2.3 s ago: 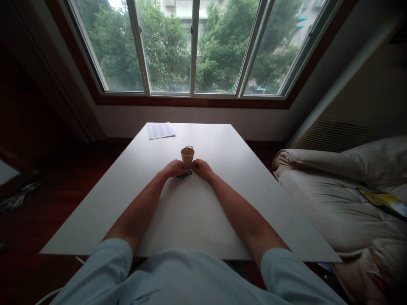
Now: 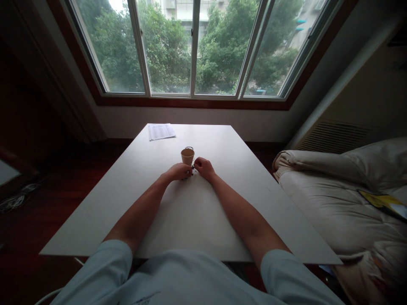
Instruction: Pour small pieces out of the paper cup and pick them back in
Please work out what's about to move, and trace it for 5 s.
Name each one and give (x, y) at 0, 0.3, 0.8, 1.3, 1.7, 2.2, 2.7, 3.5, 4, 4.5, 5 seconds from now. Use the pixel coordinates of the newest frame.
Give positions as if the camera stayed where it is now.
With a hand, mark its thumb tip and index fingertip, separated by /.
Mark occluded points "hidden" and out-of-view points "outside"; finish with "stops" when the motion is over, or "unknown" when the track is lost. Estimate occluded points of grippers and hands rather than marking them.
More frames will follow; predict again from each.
left hand: (190, 175)/(191, 175) (190, 175)/(192, 175) (189, 176)/(191, 174) (188, 175)/(189, 174) (193, 170)/(193, 169) (185, 156)/(184, 155) (182, 155)/(181, 153) stops
right hand: (196, 165)/(196, 166) (197, 164)/(197, 164) (197, 164)/(197, 164) (197, 164)/(197, 164) (197, 164)/(197, 165) (198, 163)/(197, 162) (199, 160)/(196, 159) (200, 159)/(195, 158) (199, 159)/(197, 152) (196, 160)/(194, 152) (190, 163)/(189, 153)

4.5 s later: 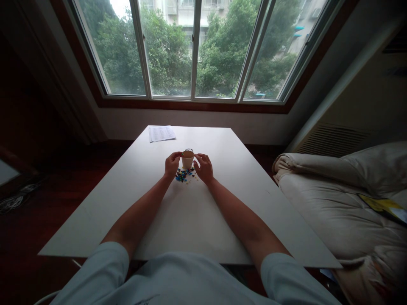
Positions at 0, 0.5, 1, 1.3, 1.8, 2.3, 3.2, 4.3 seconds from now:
right hand: (196, 162)/(194, 154) (190, 165)/(189, 154) (190, 166)/(189, 158) (191, 165)/(188, 162) (193, 164)/(191, 156) (202, 163)/(197, 160) (197, 169)/(193, 170) (196, 168)/(192, 169)

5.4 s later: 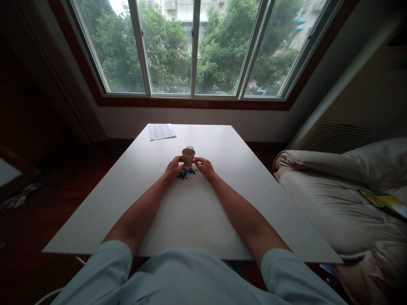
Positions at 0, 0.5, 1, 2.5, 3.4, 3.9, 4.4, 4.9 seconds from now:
left hand: (185, 166)/(186, 159) (185, 166)/(187, 160) (183, 165)/(185, 160) (184, 166)/(188, 162) (182, 163)/(185, 162) (184, 169)/(179, 170) (181, 174)/(175, 172) (180, 172)/(175, 171)
right hand: (196, 163)/(193, 163) (196, 163)/(193, 163) (199, 163)/(195, 163) (196, 165)/(193, 166) (200, 164)/(196, 167) (189, 172)/(187, 172) (186, 175)/(185, 175) (186, 175)/(185, 174)

